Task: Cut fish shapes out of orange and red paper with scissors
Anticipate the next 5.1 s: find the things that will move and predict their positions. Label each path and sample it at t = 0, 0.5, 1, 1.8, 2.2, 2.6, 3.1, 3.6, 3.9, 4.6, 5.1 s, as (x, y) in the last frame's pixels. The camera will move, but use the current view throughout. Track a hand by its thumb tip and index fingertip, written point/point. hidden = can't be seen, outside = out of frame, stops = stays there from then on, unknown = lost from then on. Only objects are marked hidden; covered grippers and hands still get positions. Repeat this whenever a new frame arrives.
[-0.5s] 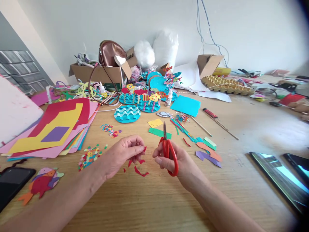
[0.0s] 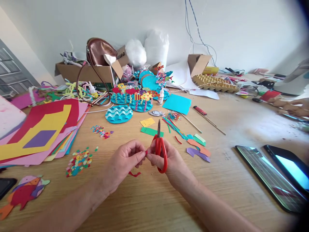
red-handled scissors: (160, 146) (156, 149) (149, 165) (149, 166) (149, 165) (149, 164) (149, 165) (149, 164) (153, 156) (153, 152) (156, 149)
small red paper cutout: (146, 153) (144, 157) (130, 141) (132, 145) (132, 145) (133, 145) (133, 147) (133, 146) (133, 148) (143, 160) (144, 156)
left hand: (147, 152)/(145, 157) (144, 156)/(143, 164) (130, 141)/(131, 146) (133, 144)/(134, 149) (133, 144)/(134, 149) (132, 144)/(134, 148) (134, 145)/(135, 150) (133, 145)/(135, 151) (135, 148)/(135, 152) (144, 160)/(140, 167) (142, 155)/(143, 162)
right hand: (145, 154)/(152, 150) (144, 158)/(152, 153) (143, 160)/(153, 169) (145, 161)/(155, 170) (145, 161)/(154, 170) (145, 161)/(153, 170) (146, 162)/(154, 169) (146, 161)/(154, 169) (141, 160)/(150, 164) (144, 164)/(148, 157) (145, 159)/(151, 155)

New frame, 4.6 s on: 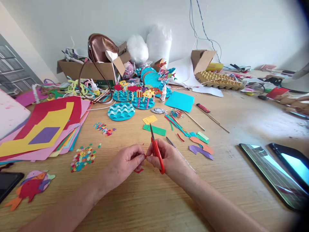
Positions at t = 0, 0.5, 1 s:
small red paper cutout: (145, 157) (146, 153) (140, 147)
left hand: (147, 157)/(143, 163) (144, 151)/(145, 159) (141, 148)/(140, 155)
right hand: (147, 160)/(151, 154) (148, 155)/(153, 152) (147, 153)/(155, 160)

